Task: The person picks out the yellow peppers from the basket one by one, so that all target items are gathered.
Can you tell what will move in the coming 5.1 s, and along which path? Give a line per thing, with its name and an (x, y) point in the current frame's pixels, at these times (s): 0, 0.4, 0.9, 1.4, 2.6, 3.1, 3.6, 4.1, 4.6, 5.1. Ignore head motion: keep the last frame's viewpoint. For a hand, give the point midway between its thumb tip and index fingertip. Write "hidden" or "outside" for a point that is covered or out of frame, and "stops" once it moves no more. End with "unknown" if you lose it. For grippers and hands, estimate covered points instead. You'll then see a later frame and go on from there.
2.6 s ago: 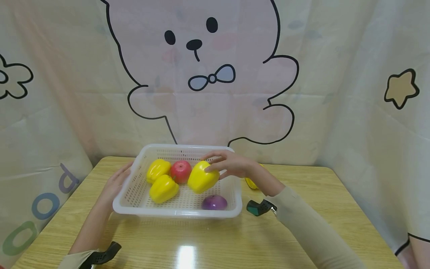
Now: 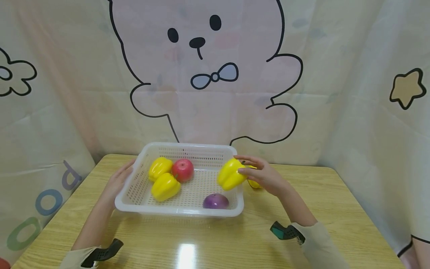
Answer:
yellow bell pepper: (232, 174) (240, 175) (250, 174) (258, 177) (270, 180) (275, 180) (279, 180) (283, 178) stops
right hand: (240, 165) (247, 165) (258, 164) (265, 166) (279, 167) (283, 166) (287, 167) (291, 165) stops

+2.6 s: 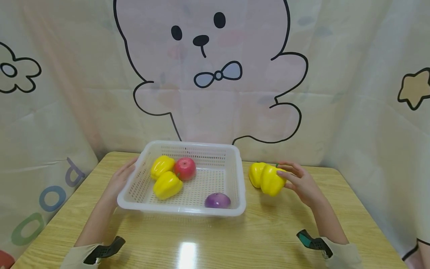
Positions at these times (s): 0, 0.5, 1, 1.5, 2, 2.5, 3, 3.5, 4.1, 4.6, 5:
yellow bell pepper: (273, 180) (278, 180) (282, 180) (286, 178) stops
right hand: (282, 167) (286, 167) (290, 167) (294, 165) (297, 163) (296, 163) (294, 165) (293, 167) (295, 168) stops

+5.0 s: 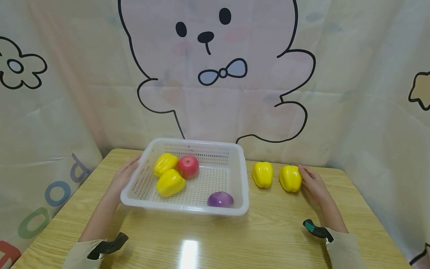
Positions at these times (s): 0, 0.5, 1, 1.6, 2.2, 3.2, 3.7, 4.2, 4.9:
right hand: (302, 167) (304, 166) (305, 168) (308, 169) (311, 168) (307, 161) (299, 161) (290, 162) (278, 165)

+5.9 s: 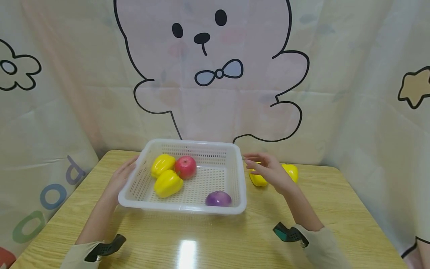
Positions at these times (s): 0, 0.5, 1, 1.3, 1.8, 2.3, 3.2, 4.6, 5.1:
right hand: (249, 160) (233, 159) (221, 161) (214, 161) (207, 158) (200, 155) (187, 152) (176, 172) (176, 173)

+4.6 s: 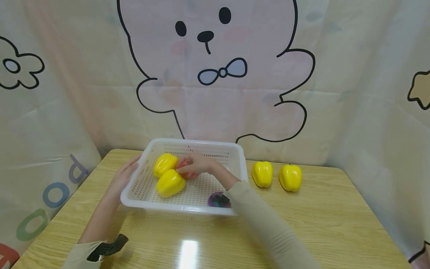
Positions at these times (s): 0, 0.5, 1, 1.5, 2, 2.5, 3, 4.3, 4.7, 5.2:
yellow bell pepper: (171, 184) (171, 184) (171, 184) (169, 187) (171, 189) (171, 187) (169, 188) (174, 172) (178, 172) (183, 171)
right hand: (179, 172) (178, 173) (177, 176) (175, 179) (175, 181) (176, 180) (173, 178) (178, 164) (182, 162) (188, 161)

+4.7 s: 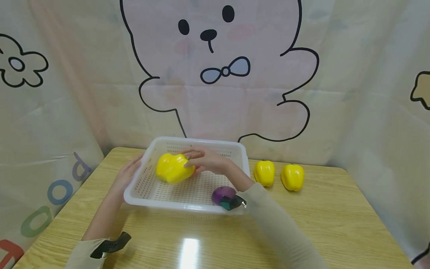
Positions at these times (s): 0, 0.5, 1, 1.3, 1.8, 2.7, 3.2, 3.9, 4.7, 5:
yellow bell pepper: (179, 170) (184, 169) (189, 168) (195, 168) (203, 168) (216, 171) (224, 173) (235, 175) (248, 178) (253, 178)
right hand: (184, 160) (189, 159) (197, 158) (202, 158) (210, 158) (227, 161) (238, 164) (249, 166) (262, 169) (266, 169)

